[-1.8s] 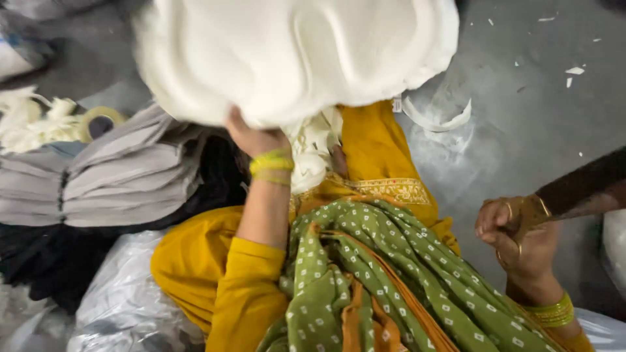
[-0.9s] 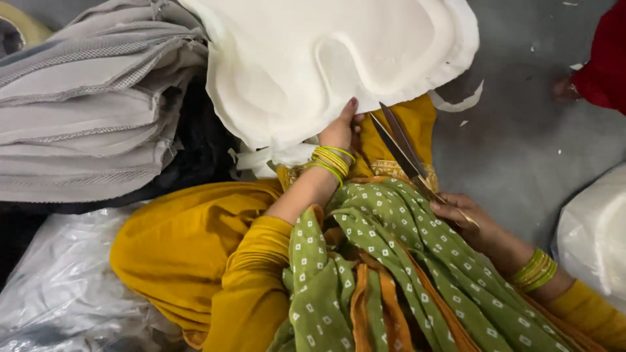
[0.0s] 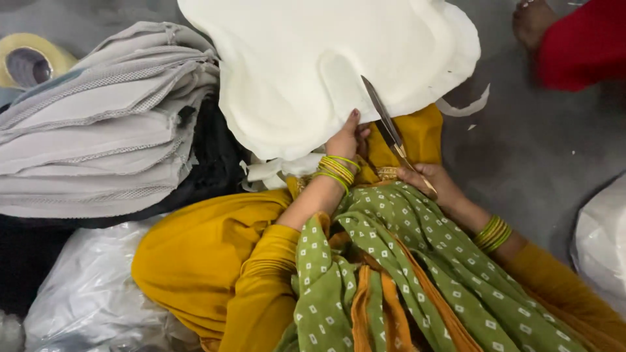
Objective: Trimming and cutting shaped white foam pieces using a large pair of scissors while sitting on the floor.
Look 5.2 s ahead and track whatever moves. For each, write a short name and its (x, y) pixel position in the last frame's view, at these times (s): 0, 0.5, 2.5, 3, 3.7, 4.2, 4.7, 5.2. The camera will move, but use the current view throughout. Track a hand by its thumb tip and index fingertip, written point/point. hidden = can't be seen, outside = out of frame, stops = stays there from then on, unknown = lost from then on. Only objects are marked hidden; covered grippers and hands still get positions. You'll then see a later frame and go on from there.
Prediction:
white contoured foam cushion: (329, 47) (327, 47) (262, 40) (321, 31) stops
large brass-handled scissors: (396, 147) (390, 139) hidden hidden (370, 145) (378, 147) (381, 107) (415, 123)
grey plastic-wrapped roll: hidden hidden hidden hidden outside (460, 101) outside outside
left hand: (357, 112)/(356, 112) (355, 112)/(356, 116) (317, 103)/(317, 95) unknown
right hand: (401, 172)/(401, 184) (393, 162)/(401, 178) unknown

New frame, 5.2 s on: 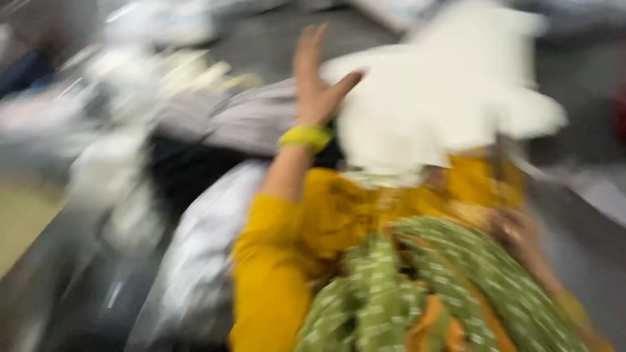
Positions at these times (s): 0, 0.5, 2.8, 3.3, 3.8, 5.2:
white contoured foam cushion: (445, 93) (445, 93) (445, 93) (445, 93) (445, 93) (463, 104)
large brass-handled scissors: (500, 181) (497, 171) (447, 115) (517, 170) (414, 134) (507, 202)
left hand: (357, 76)/(321, 30) (170, 142)/(146, 136) (443, 131)/(454, 116) (514, 192)/(515, 180) (414, 113)/(427, 105) (399, 136)/(396, 150)
right hand: (487, 219)/(488, 219) (495, 203)/(497, 214) unknown

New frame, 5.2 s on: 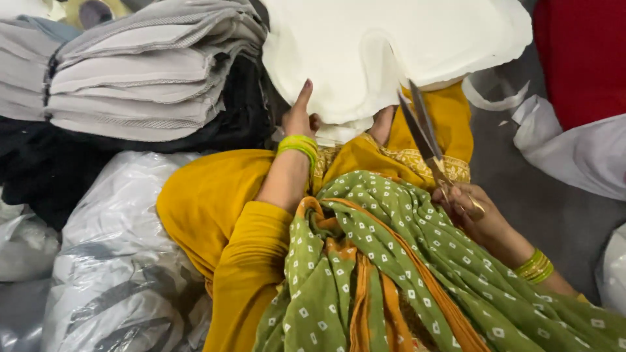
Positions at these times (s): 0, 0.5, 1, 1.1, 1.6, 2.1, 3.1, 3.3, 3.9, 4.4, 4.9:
white contoured foam cushion: (386, 29) (378, 18) (363, 15) (365, 15) (370, 19) (374, 20) (383, 18) (391, 9) outside (420, 52) (411, 50)
large brass-handled scissors: (434, 164) (430, 159) (413, 132) (412, 124) (402, 126) (401, 126) (390, 118) (405, 138) outside (480, 122) (425, 138)
left hand: (312, 85)/(312, 101) (343, 91)/(325, 75) (349, 97)/(328, 77) (348, 96)/(327, 78) (343, 97)/(323, 82) (342, 100)/(319, 80) (341, 103)/(318, 82) (336, 90)/(312, 68) outside (308, 63)/(328, 58) (355, 76)/(352, 65)
right hand: (455, 193)/(439, 199) (446, 188)/(432, 199) (420, 167)/(413, 170) (412, 159)/(410, 165) (401, 156)/(408, 169) (395, 153)/(402, 166) (386, 149)/(397, 165) (406, 170)/(411, 183) (580, 177)/(568, 162) (487, 163)/(475, 167) (450, 148)/(439, 177)

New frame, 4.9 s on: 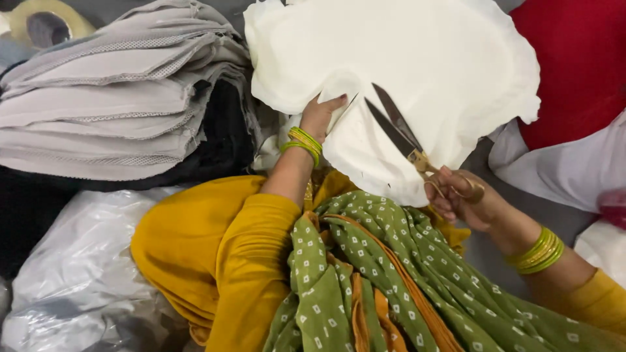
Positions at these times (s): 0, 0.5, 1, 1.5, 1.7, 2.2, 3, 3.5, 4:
white contoured foam cushion: (396, 73) (393, 65) (389, 62) (388, 62) (385, 62) (386, 67) (390, 72) (392, 72) (388, 68)
large brass-handled scissors: (419, 159) (413, 160) (388, 152) (376, 144) (385, 141) (397, 132) (412, 112) (419, 99) (411, 96)
left hand: (346, 99)/(341, 87) (347, 96)/(345, 87) (343, 94)/(342, 87) (341, 94)/(340, 86) (341, 94)/(341, 88) (342, 99)/(344, 92) (340, 105)/(341, 97) (338, 107)/(342, 101) (332, 114)/(336, 107)
right hand: (444, 170)/(433, 196) (445, 166)/(424, 199) (412, 154)/(397, 190) (382, 160)/(380, 181) (394, 156)/(397, 176) (411, 141)/(415, 164) (421, 128)/(442, 142) (432, 119)/(459, 128) (430, 118)/(460, 120)

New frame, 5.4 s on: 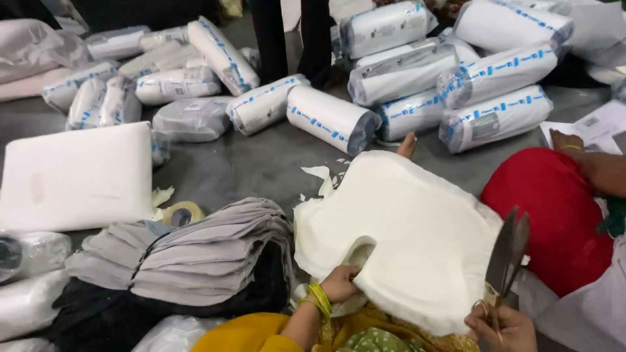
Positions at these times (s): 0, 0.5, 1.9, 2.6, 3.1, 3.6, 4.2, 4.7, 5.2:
white contoured foam cushion: (406, 235) (406, 232) (357, 212) (350, 218) stops
large brass-handled scissors: (494, 291) (514, 310) (460, 284) (452, 270) (454, 264) (452, 257) stops
left hand: (362, 287)/(364, 279) (399, 246)/(406, 248) (416, 261)/(391, 237) (426, 259)/(395, 240) (427, 260)/(397, 241) (425, 260)/(397, 242) (426, 261)/(397, 243) (426, 261)/(398, 243) (426, 263)/(412, 250)
right hand: (474, 317)/(476, 310) (501, 337)/(500, 332) (456, 311)/(485, 314) (455, 288)/(477, 289) (459, 279)/(480, 284) (460, 267)/(481, 275) (456, 272)/(480, 273) (463, 265)/(484, 272) (476, 259)/(491, 268)

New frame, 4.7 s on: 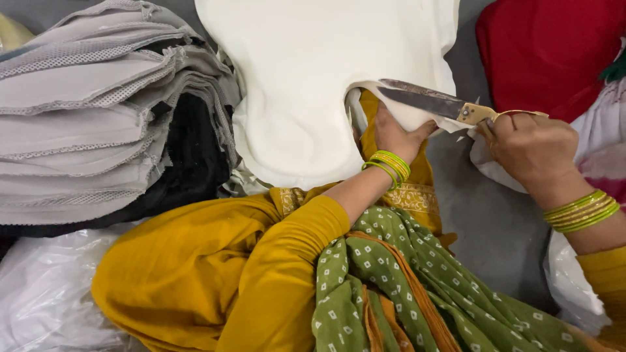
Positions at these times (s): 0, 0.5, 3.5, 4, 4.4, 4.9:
white contoured foam cushion: (331, 59) (333, 55) (393, 52) (391, 59) (420, 49) outside
large brass-handled scissors: (472, 114) (469, 115) hidden (391, 137) (430, 143) (527, 158)
left hand: (435, 122)/(396, 95) (431, 123)/(411, 105) (397, 63)/(381, 82) (400, 68)/(387, 83) (410, 51)/(408, 50) outside
right hand: (481, 129)/(511, 140) (500, 121)/(517, 133) unknown

